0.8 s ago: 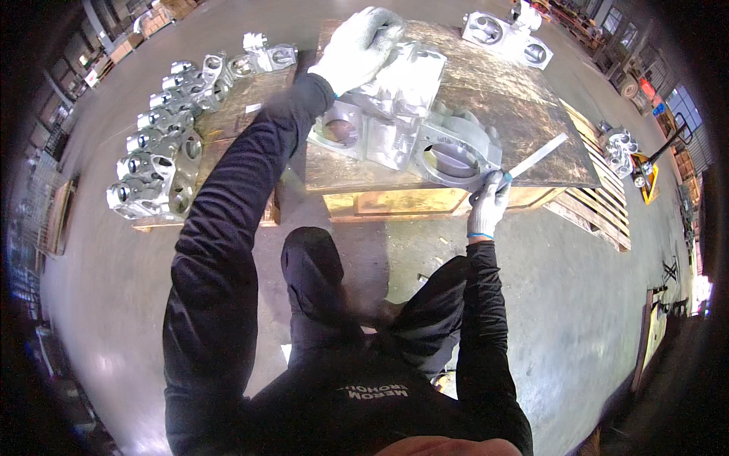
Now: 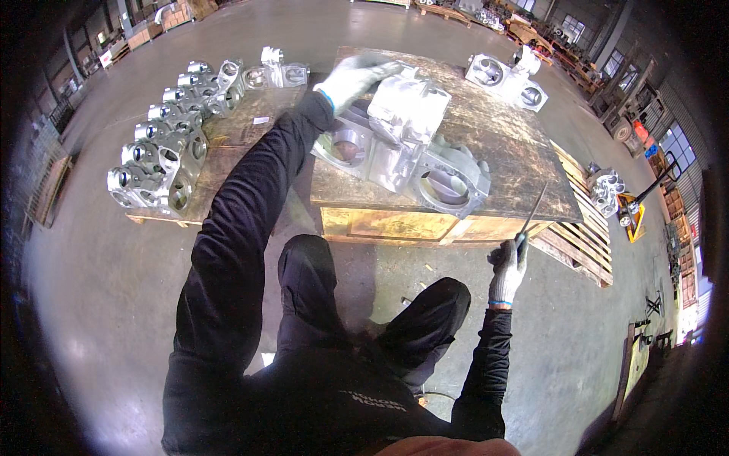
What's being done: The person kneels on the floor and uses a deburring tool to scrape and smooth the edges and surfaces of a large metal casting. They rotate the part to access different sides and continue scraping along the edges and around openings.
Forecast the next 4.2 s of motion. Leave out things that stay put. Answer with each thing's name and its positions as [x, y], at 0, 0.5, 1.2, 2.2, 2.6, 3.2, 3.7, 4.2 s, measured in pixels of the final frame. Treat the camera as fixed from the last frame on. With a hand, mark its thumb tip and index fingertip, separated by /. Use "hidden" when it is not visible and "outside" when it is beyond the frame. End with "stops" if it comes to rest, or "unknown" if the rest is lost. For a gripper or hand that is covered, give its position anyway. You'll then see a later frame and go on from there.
large silver metal casting: [399, 137] [397, 138] [399, 148] [392, 147] [412, 140] [397, 149] [385, 164] [386, 169]
metal hand file with dark handle: [530, 219] [452, 104] [400, 71] [426, 41] [409, 68] [414, 78] [373, 121] [372, 126]
left hand: [394, 65]/[390, 63] [378, 94]/[377, 85] [378, 116]/[380, 106] [355, 89]/[353, 87] [393, 80]/[394, 92] [373, 112]/[385, 128] [354, 152]/[364, 150] [339, 162]/[353, 176]
right hand: [511, 240]/[520, 230] [486, 150]/[481, 122] [412, 71]/[422, 59] [452, 56]/[450, 47] [447, 72]/[432, 64] [439, 75]/[428, 72] [407, 115]/[399, 106] [408, 115]/[392, 112]

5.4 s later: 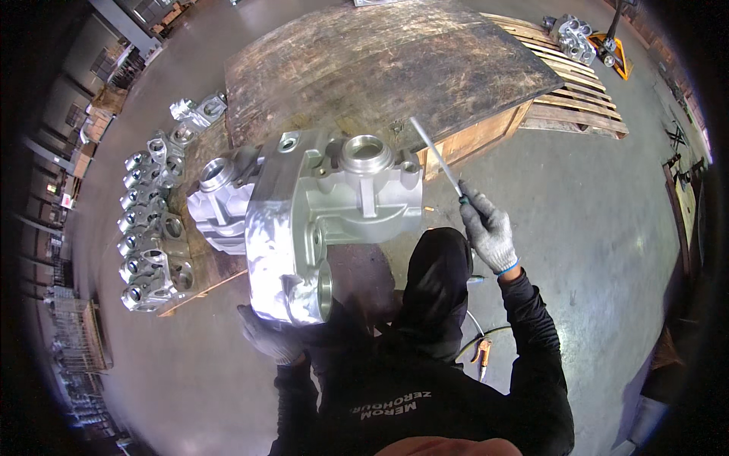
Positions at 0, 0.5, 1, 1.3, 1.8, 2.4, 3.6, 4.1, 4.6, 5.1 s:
large silver metal casting: [298, 199] [295, 213] [291, 211] [276, 199] [277, 194] [277, 188] [275, 190] [270, 194] [270, 198] [271, 203]
metal hand file with dark handle: [447, 171] [428, 211] [413, 200] [405, 214] [386, 229] [388, 213] [400, 214] [402, 206] [414, 205] [431, 213]
left hand: [266, 307]/[239, 299] [274, 313]/[257, 310] [244, 304]/[257, 289] [201, 274]/[218, 254] [201, 258]/[216, 244] [218, 258]/[226, 249] [218, 258]/[227, 247] [216, 261]/[227, 248] stops
right hand: [462, 210]/[459, 190] [449, 242]/[443, 219] [437, 246]/[433, 219] [416, 253]/[416, 227] [395, 276]/[396, 252] [399, 265]/[401, 239] [409, 244]/[410, 216] [414, 235]/[409, 213] [453, 244]/[442, 223] [471, 250]/[450, 220]

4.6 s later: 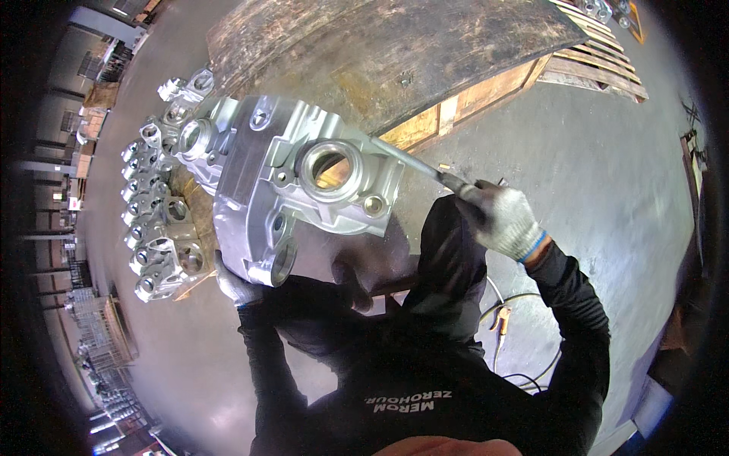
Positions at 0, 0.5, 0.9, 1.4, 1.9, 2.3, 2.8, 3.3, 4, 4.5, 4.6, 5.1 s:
large silver metal casting: [268, 171] [268, 176] [268, 176] [268, 173] [270, 174] [265, 168] [266, 164] [272, 159] [289, 153] [282, 165] [282, 164] [285, 158]
metal hand file with dark handle: [431, 172] [451, 181] [446, 180] [442, 177] [431, 176] [412, 173] [409, 177] [410, 191] [452, 179] [349, 141] [345, 160] [315, 168]
left hand: [216, 252]/[229, 234] [214, 254]/[227, 236] [214, 254]/[228, 235] [216, 253]/[230, 235] [216, 252]/[229, 235] [215, 248]/[227, 231] [216, 245]/[226, 229] [216, 242]/[227, 227] [225, 240]/[238, 242] [231, 233]/[246, 248] [231, 232]/[245, 247] [239, 229]/[253, 237]
right hand: [477, 218]/[464, 194] [497, 225]/[473, 189] [500, 223]/[480, 202] [482, 223]/[463, 188] [463, 213]/[445, 182] [428, 213]/[425, 189] [416, 215]/[414, 198] [418, 212]/[411, 196] [484, 217]/[468, 190] [418, 174]/[388, 127] [404, 191]/[387, 147] [349, 178]/[343, 143]

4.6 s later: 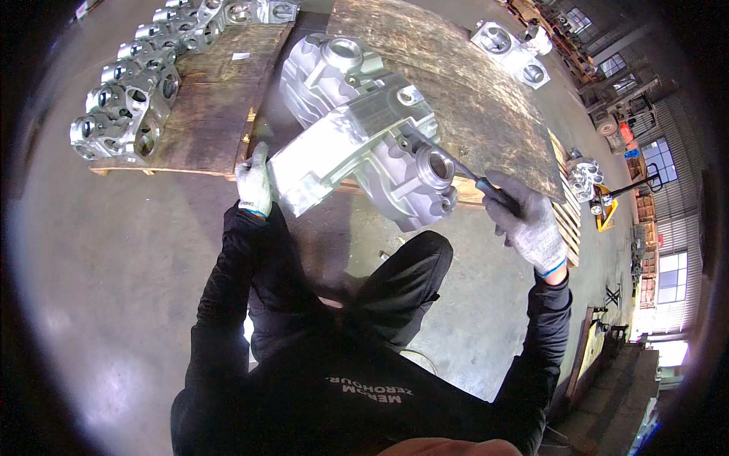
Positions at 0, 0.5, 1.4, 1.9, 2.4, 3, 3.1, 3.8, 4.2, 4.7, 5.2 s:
large silver metal casting: [359, 131] [360, 129] [357, 128] [355, 131] [365, 131] [356, 132] [347, 133] [347, 137] [348, 136] [349, 137] [343, 142]
metal hand file with dark handle: [465, 171] [476, 164] [499, 195] [504, 129] [362, 27] [351, 26] [344, 32] [319, 40] [326, 38] [298, 32] [292, 46]
left hand: [260, 141]/[261, 164] [265, 145]/[267, 162] [258, 140]/[265, 156] [260, 141]/[267, 161] [268, 152]/[278, 171] [284, 157]/[290, 181] [284, 156]/[290, 179] [293, 156]/[299, 174] stops
right hand: [493, 207]/[490, 182] [509, 183]/[500, 167] [527, 205]/[525, 193] [532, 153]/[527, 133] [386, 20]/[379, 20] [373, 17]/[364, 15] [359, 18]/[357, 17] [326, 23]/[340, 25] [324, 37]/[331, 34] [306, 33]/[315, 28] [306, 46]/[305, 45]

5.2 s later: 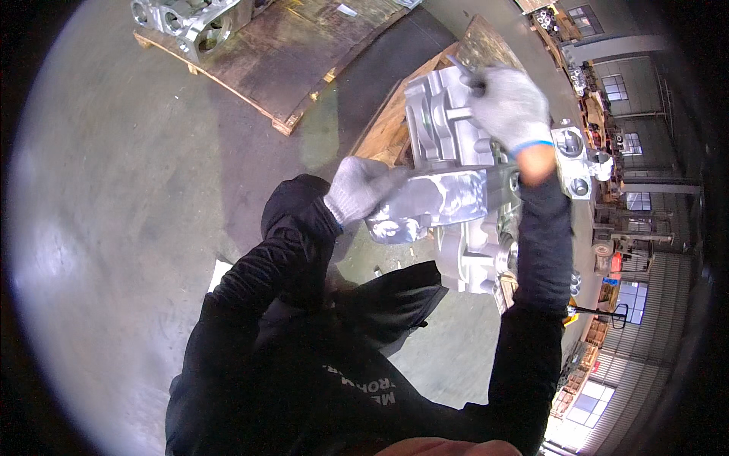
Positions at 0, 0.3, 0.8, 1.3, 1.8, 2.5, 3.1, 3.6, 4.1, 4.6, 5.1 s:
metal hand file with dark handle: [464, 71] [451, 75] [439, 72] [417, 80] [438, 63] [522, 108] [519, 133] [506, 143] [524, 155] [511, 149] [535, 170]
left hand: [403, 173]/[391, 191] [404, 172]/[392, 190] [406, 172]/[393, 192] [407, 175]/[393, 191] [395, 170]/[383, 193] [375, 160]/[364, 187] [379, 160]/[366, 186] [376, 157]/[368, 176] [376, 154]/[373, 170] [371, 150]/[357, 173] [375, 155]/[369, 171]
right hand: [479, 85]/[473, 79] [461, 91]/[462, 89] [452, 80]/[450, 72] [425, 83]/[430, 79] [461, 81]/[457, 78] [536, 104]/[536, 110] [532, 133]/[533, 137] [533, 138]/[535, 138] [541, 148]/[540, 146] [535, 138]/[534, 136] [541, 173]/[539, 170]

